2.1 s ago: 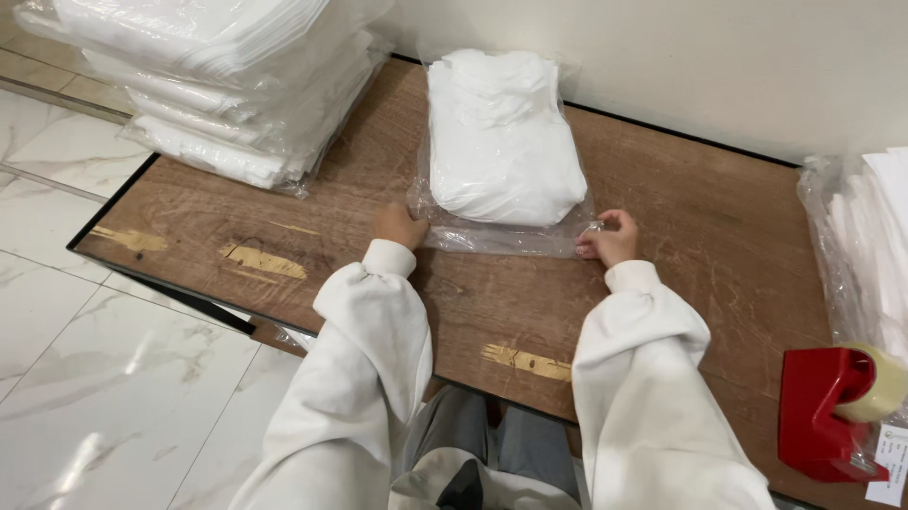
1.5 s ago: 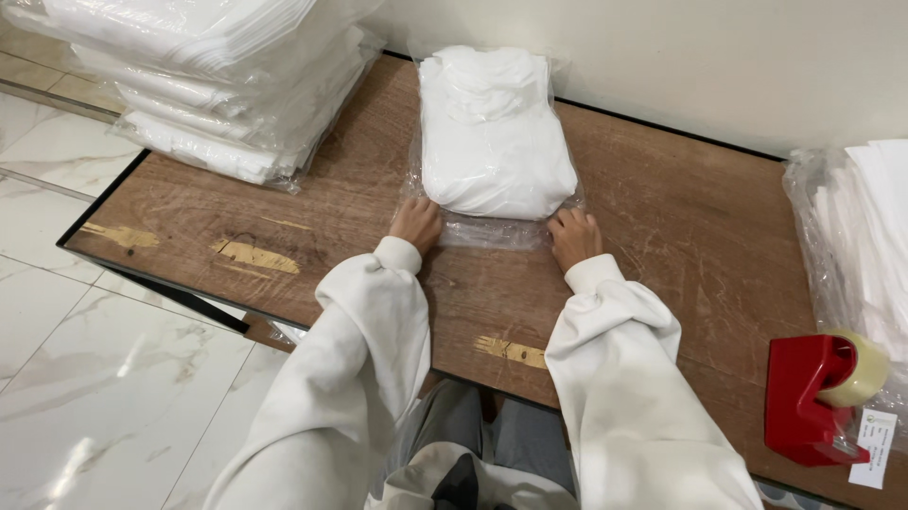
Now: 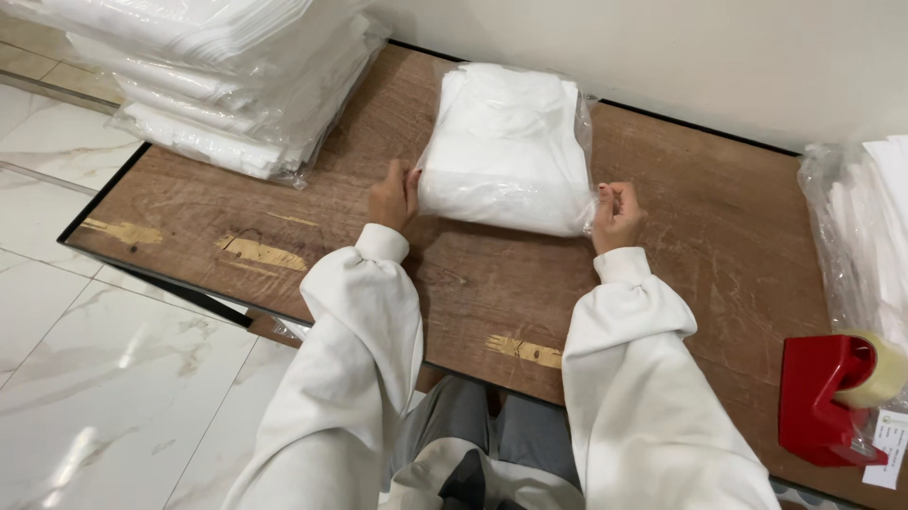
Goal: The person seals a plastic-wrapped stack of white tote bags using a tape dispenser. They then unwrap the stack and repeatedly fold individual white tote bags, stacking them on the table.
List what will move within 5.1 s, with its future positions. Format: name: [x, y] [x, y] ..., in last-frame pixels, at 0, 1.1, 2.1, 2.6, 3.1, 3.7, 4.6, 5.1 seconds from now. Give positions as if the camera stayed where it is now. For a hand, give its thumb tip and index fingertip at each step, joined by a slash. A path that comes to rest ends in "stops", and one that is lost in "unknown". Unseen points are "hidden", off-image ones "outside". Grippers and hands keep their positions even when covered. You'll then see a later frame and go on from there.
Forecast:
plastic-wrapped stack of white tote bags: [508, 149] [512, 162] [510, 157] [509, 160] [507, 160] [545, 180] [702, 265] [699, 268]
left hand: [417, 172]/[409, 176] [425, 193]/[409, 209] [532, 209]/[511, 202] [534, 208]/[512, 211] [531, 210]/[508, 215] [589, 252]/[561, 258] [725, 343]/[688, 341] [721, 343]/[690, 343]
right hand: [606, 184]/[605, 196] [582, 214]/[600, 226] [571, 213]/[581, 232] [596, 216]/[612, 218] [616, 233]/[616, 227] outside [880, 443]/[861, 436] [792, 451]/[796, 446]

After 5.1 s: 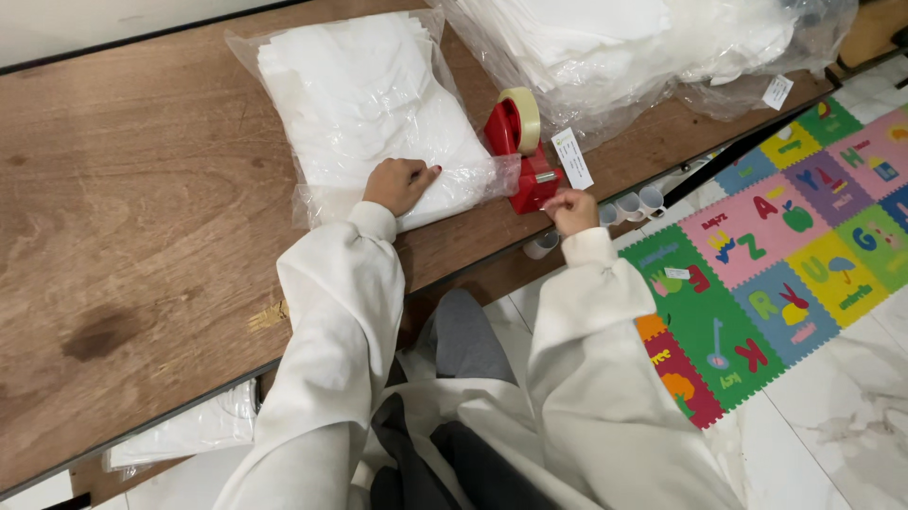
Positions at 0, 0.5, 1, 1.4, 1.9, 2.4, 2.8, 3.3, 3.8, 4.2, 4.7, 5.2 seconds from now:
plastic-wrapped stack of white tote bags: [375, 123] [359, 122] [350, 124] stops
left hand: [435, 171]/[421, 188] [389, 175]/[376, 195] [390, 185]/[375, 181] [435, 180]/[419, 180] [428, 181]/[417, 184] [429, 179]/[418, 184] [425, 179]/[416, 183] [423, 179]/[416, 181] [425, 175]/[414, 180] [425, 171]/[415, 178] [378, 180]/[363, 174] [363, 184]/[352, 193]
right hand: [547, 207]/[546, 202] [482, 154]/[508, 112] [449, 168]/[485, 139] [464, 163]/[505, 141] [480, 155]/[483, 139] [459, 171]/[459, 164] [447, 180]/[458, 159] [436, 197]/[430, 168] [425, 195]/[437, 164] [445, 175]/[453, 143] [439, 176]/[440, 142] [379, 173]/[390, 177]

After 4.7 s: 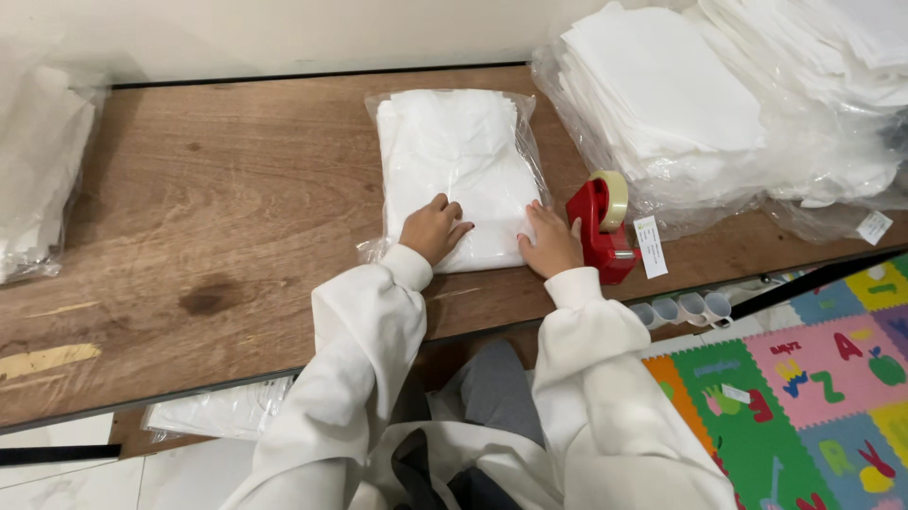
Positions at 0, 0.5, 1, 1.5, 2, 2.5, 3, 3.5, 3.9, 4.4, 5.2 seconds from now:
left hand: [469, 227]/[456, 219] [455, 227]/[442, 233] [461, 232]/[453, 237] [470, 232]/[463, 238] stops
right hand: [521, 235]/[528, 206] [471, 220]/[479, 226] [556, 200]/[557, 209] [616, 236]/[621, 244] [626, 275]/[622, 276] [646, 290]/[642, 291] [499, 205]/[500, 189] [515, 203]/[509, 202] [490, 222]/[488, 218] [485, 228]/[506, 198] [495, 227]/[487, 206]

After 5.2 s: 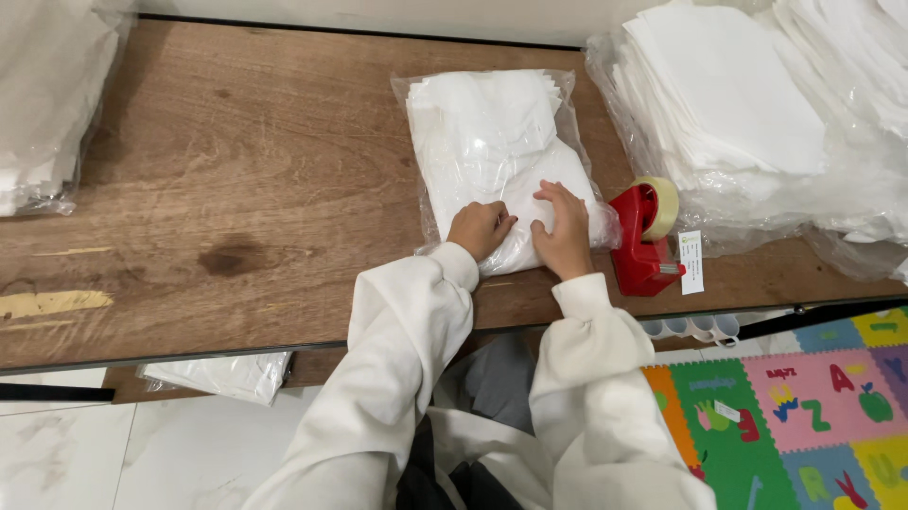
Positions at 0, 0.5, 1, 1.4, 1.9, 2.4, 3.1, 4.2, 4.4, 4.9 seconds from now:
left hand: [512, 221]/[501, 225] [508, 221]/[499, 226] [493, 218]/[489, 212] [465, 240]/[447, 223] [660, 289]/[667, 240] [651, 275]/[668, 247] [652, 276]/[668, 261] [443, 224]/[428, 216] stops
right hand: [539, 223]/[535, 200] [515, 232]/[513, 207] [498, 219]/[511, 201] [549, 225]/[562, 196] [652, 245]/[654, 248] [681, 263]/[672, 261] [664, 294]/[661, 292] [484, 193]/[485, 195] [479, 187]/[485, 188] [441, 227]/[443, 210]

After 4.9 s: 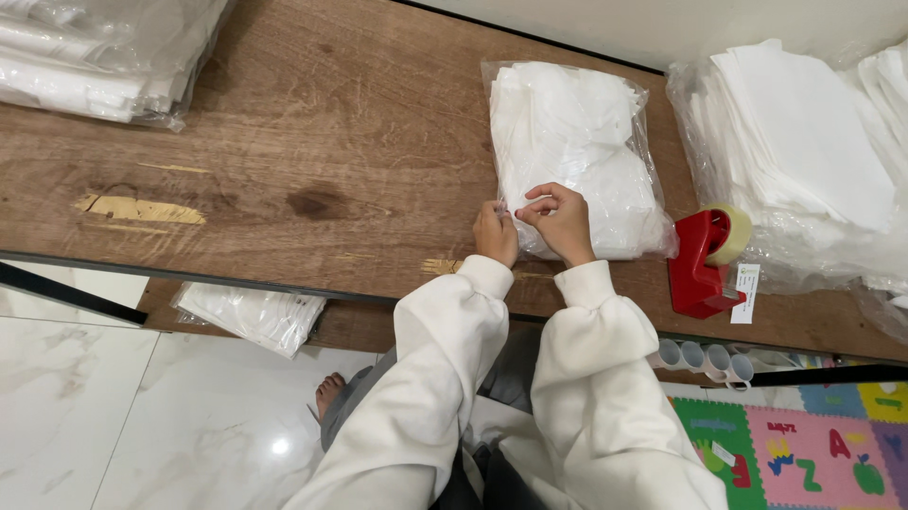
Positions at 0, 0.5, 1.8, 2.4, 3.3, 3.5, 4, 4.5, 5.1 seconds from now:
plastic-wrapped stack of white tote bags: [575, 159] [571, 160] [577, 158] [575, 163] [560, 175] stops
left hand: [506, 214]/[501, 206] [503, 212]/[501, 207] [508, 202]/[504, 204] [513, 201]/[494, 204] [564, 178]/[565, 138] [562, 178]/[562, 138] [560, 181]/[555, 144] [558, 180]/[551, 147] [557, 179]/[548, 151]
right hand: [519, 217]/[524, 201] [512, 219]/[532, 204] [521, 222]/[515, 195] [549, 227]/[555, 186] [574, 174]/[607, 144] [573, 174]/[604, 145] [569, 177]/[596, 151] [568, 174]/[591, 154] [568, 176]/[588, 158]

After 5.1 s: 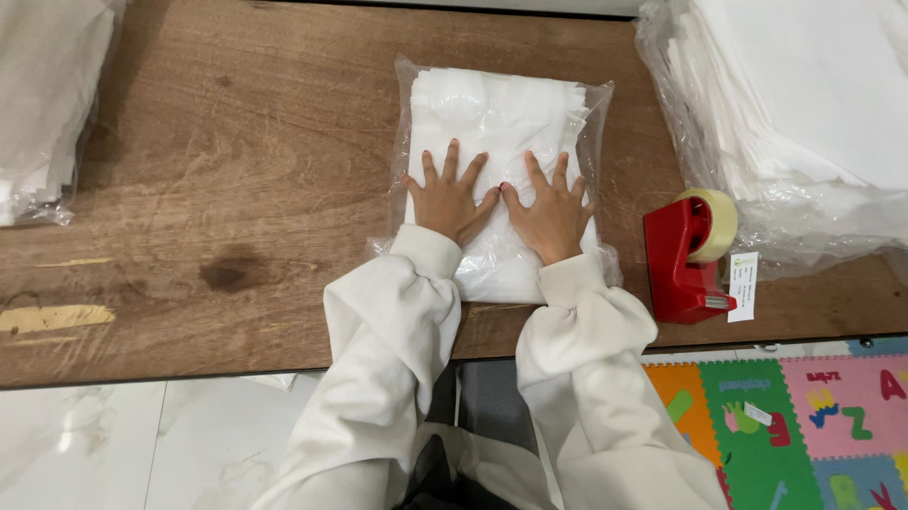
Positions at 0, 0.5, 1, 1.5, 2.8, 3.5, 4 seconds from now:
plastic-wrapped stack of white tote bags: [498, 184] [497, 185] [498, 188] [495, 192] [509, 189] [529, 163] [396, 198]
left hand: [496, 190]/[484, 154] [500, 177]/[487, 146] [505, 118]/[499, 81] [500, 133]/[495, 102] [507, 120]/[498, 89] [442, 185]/[432, 171] [319, 105]/[319, 114]
right hand: [504, 186]/[529, 157] [510, 177]/[531, 147] [516, 111]/[538, 79] [512, 124]/[530, 92] [553, 109]/[569, 80] [590, 125]/[599, 94] [303, 158]/[311, 117]

